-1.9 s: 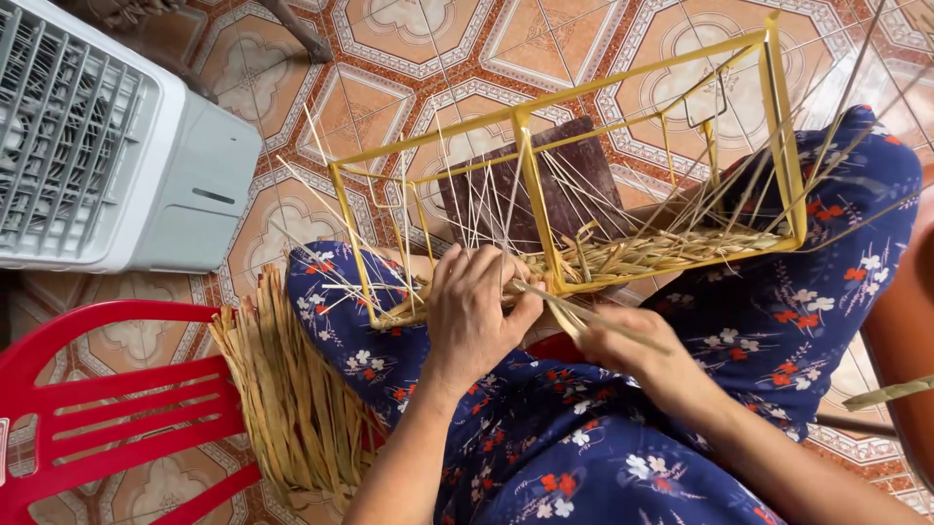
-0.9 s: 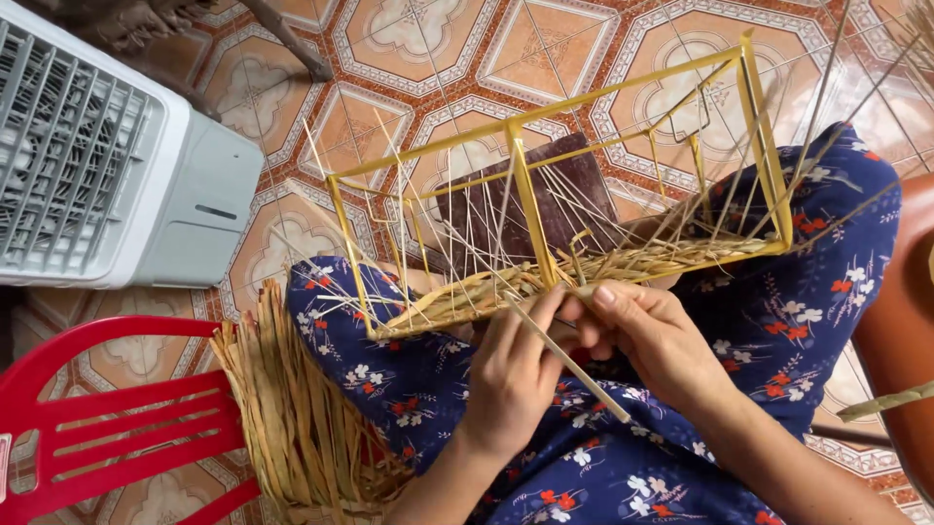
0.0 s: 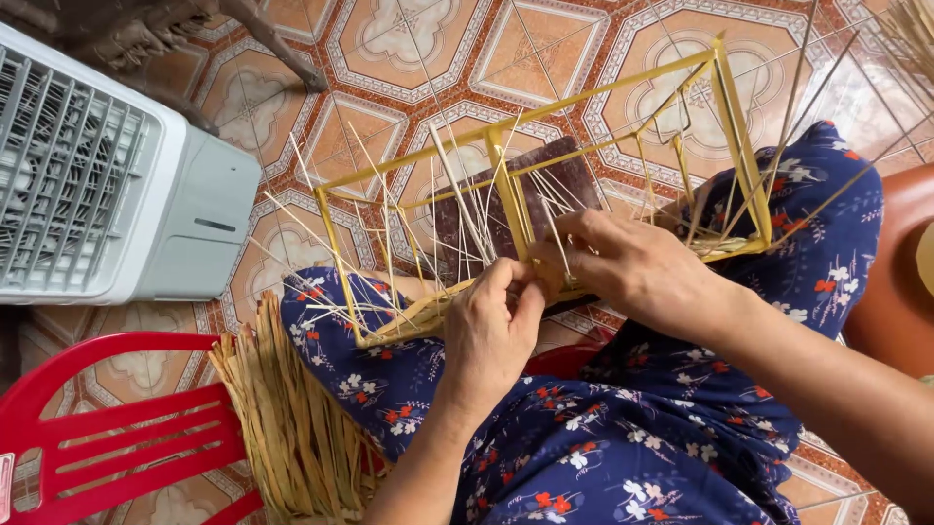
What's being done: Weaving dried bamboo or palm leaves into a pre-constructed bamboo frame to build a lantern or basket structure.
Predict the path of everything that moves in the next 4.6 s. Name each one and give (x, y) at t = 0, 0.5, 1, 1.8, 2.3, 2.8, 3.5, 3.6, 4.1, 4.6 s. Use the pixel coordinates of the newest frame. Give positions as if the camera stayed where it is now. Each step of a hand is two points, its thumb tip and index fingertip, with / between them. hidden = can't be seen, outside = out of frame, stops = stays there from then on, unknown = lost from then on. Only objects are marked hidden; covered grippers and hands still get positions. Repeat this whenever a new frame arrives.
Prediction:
left hand: (536, 283)/(527, 284) (555, 312)/(539, 295) (559, 299)/(526, 274) (540, 291)/(534, 274) (550, 287)/(539, 271) (540, 311)/(558, 288) (557, 276)/(551, 272) (558, 272)/(551, 269) (555, 284)/(559, 273) (574, 302)/(552, 284)
right hand: (578, 282)/(535, 250) (567, 277)/(562, 265) (554, 277)/(549, 261) (589, 302)/(567, 287) (588, 327)/(581, 345) (579, 336)/(586, 372) (579, 315)/(570, 304) (576, 315)/(562, 297) (575, 294)/(551, 258) (577, 275)/(583, 267)

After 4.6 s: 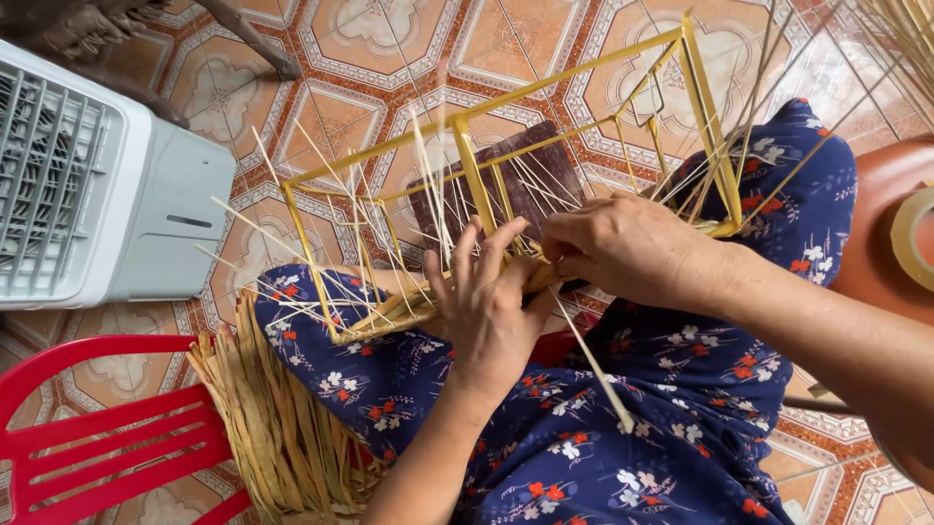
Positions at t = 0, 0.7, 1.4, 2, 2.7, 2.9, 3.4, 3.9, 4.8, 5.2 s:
yellow basket frame with partial weaving: (505, 197) (505, 201) (508, 203) (506, 200) (500, 198) (506, 200) (495, 206) (494, 218) (490, 219) (497, 206)
long dried leaf strip: (872, 365) (872, 365) (872, 365) (872, 365) (872, 365) (872, 365) (872, 365) (872, 365) outside outside
left hand: (558, 295)/(535, 277) (546, 285)/(538, 267) (548, 280)/(559, 273) (555, 267)/(552, 267) (545, 264)/(542, 264) (542, 280)/(539, 274) (552, 278)/(540, 274) (527, 275)/(524, 277) (538, 293)/(529, 271) (531, 364)/(532, 349)
right hand: (558, 268)/(564, 259) (577, 279)/(558, 257) (575, 297)/(578, 289) (569, 288)/(575, 279) (566, 295)/(561, 299) (572, 292)/(567, 307) (573, 299)/(572, 268) (545, 287)/(556, 283) outside unknown

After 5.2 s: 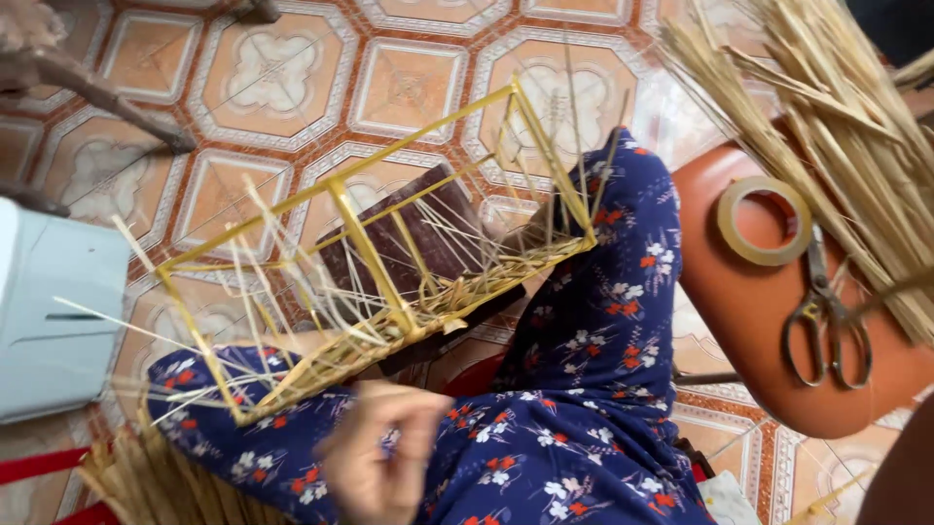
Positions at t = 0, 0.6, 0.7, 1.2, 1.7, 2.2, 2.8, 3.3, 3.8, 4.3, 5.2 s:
long dried leaf strip: (756, 315) (519, 413) (492, 407) (503, 376) (508, 385) (505, 411) (544, 447) (493, 462) (425, 485) (423, 503) (443, 502)
metal scissors: (822, 306) (822, 306) (822, 306) (818, 302) (855, 357) (663, 387) (659, 438) (565, 413) (542, 423) (549, 422) (550, 433)
left hand: (438, 403)/(437, 388) (472, 422)/(477, 417) (421, 431)/(424, 427) (379, 453)/(372, 430) (389, 465)/(388, 443) (393, 483)/(398, 464) (551, 443)/(542, 421) (538, 432)/(521, 409) (486, 423)/(485, 417) (478, 425)/(482, 421) (477, 427)/(482, 424)

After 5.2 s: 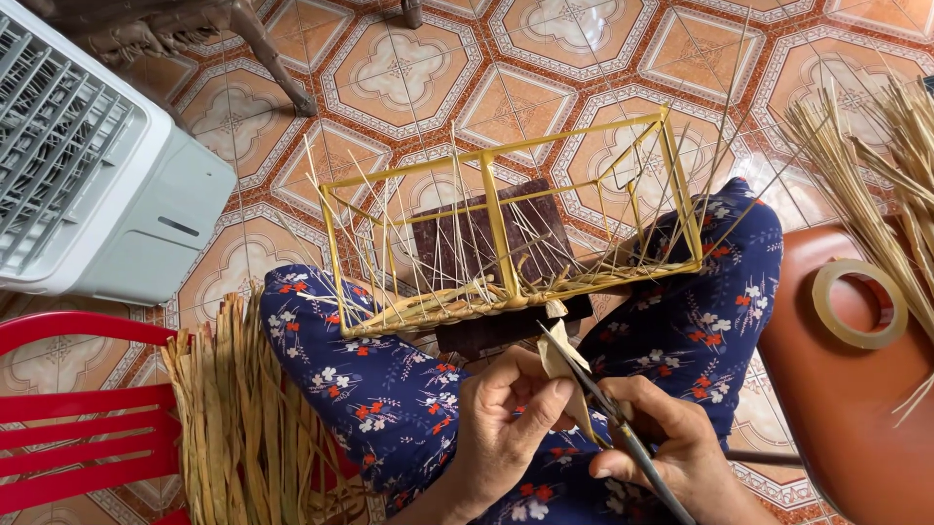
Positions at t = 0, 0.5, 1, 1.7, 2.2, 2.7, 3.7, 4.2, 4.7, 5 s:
long dried leaf strip: (575, 397) (565, 453) (556, 429) (560, 420) (574, 414) (528, 417) (736, 402) (686, 370) (652, 383) (675, 392)
metal scissors: (616, 417) (651, 404) (692, 379) (684, 388) (690, 391) outside (828, 322) stops
left hand: (562, 383)/(564, 384) (544, 389)/(545, 395) (546, 401)/(544, 391) (552, 403)/(550, 392) (571, 403)/(573, 393) (504, 374)/(522, 373) (549, 392)/(569, 384) (510, 379)/(520, 370) (542, 387)/(542, 375) (543, 360)/(541, 332)
right hand: (596, 470)/(600, 396) (636, 456)/(633, 375) (742, 459)/(683, 348) (742, 459)/(676, 359) (751, 460)/(690, 367) (898, 400)/(925, 372) unknown

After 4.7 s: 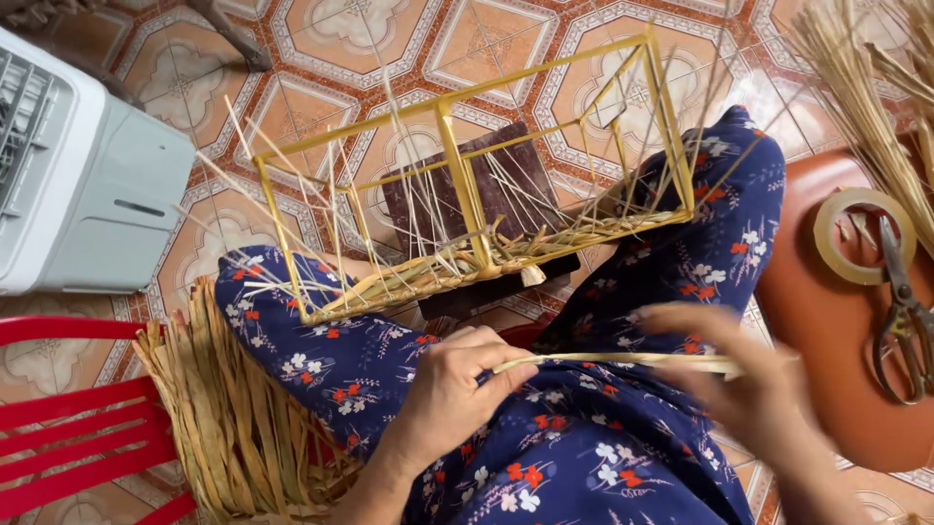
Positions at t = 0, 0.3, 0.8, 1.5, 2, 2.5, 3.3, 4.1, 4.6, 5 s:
yellow basket frame with partial weaving: (477, 190) (477, 190) (483, 172) (483, 171) (488, 174) (482, 179) (481, 183) (480, 187) (491, 177) (488, 180)
long dried leaf strip: (649, 359) (675, 364) (598, 268) (576, 263) (672, 298) (664, 304) (683, 314) (517, 85) (513, 135) (511, 112)
left hand: (530, 371)/(530, 358) (530, 342)/(525, 313) (520, 266)/(523, 247) (528, 264)/(528, 249) (529, 257)/(527, 249) (531, 257)/(527, 257) (532, 267)/(526, 266) (530, 270)/(519, 270) (531, 269)/(520, 260) (532, 269)/(514, 262)
right hand: (668, 361)/(665, 317) (590, 343)/(591, 328) (587, 275)/(586, 255) (568, 267)/(582, 251) (544, 272)/(546, 257) (611, 295)/(617, 278) (613, 237)/(575, 246) unknown

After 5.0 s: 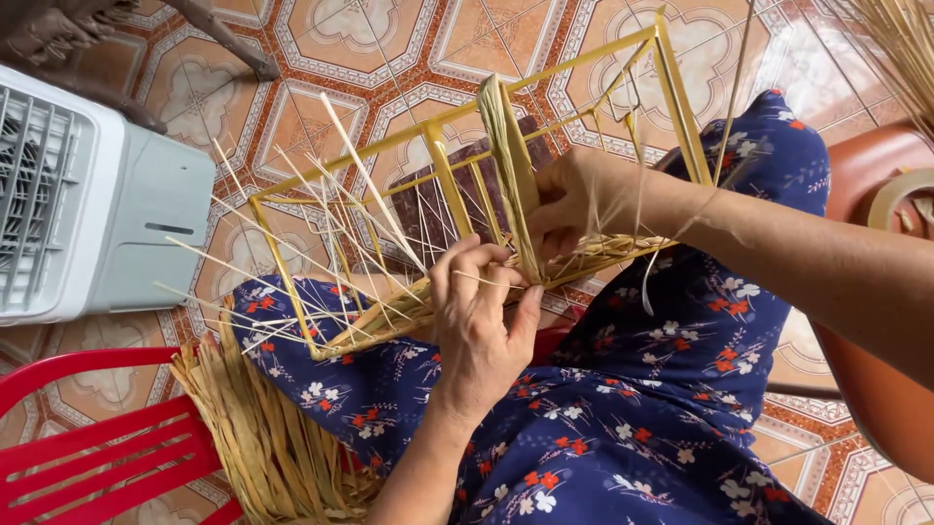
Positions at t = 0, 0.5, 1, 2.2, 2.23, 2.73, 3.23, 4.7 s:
long dried leaf strip: (501, 124) (509, 151) (502, 165) (558, 204) (554, 196) (547, 195) (581, 345) (551, 100)
left hand: (539, 288)/(520, 283) (542, 292)/(525, 283) (543, 292)/(526, 288) (536, 276)/(528, 279) (536, 276)/(528, 279) (537, 271)/(525, 277) (537, 275)/(523, 278) (564, 286)/(558, 273)
right hand: (532, 231)/(533, 236) (535, 281)/(552, 268) (534, 283)/(558, 273) (681, 265)/(660, 225) (684, 299)/(671, 259) (552, 289)/(556, 284) (598, 354)/(589, 338) unknown

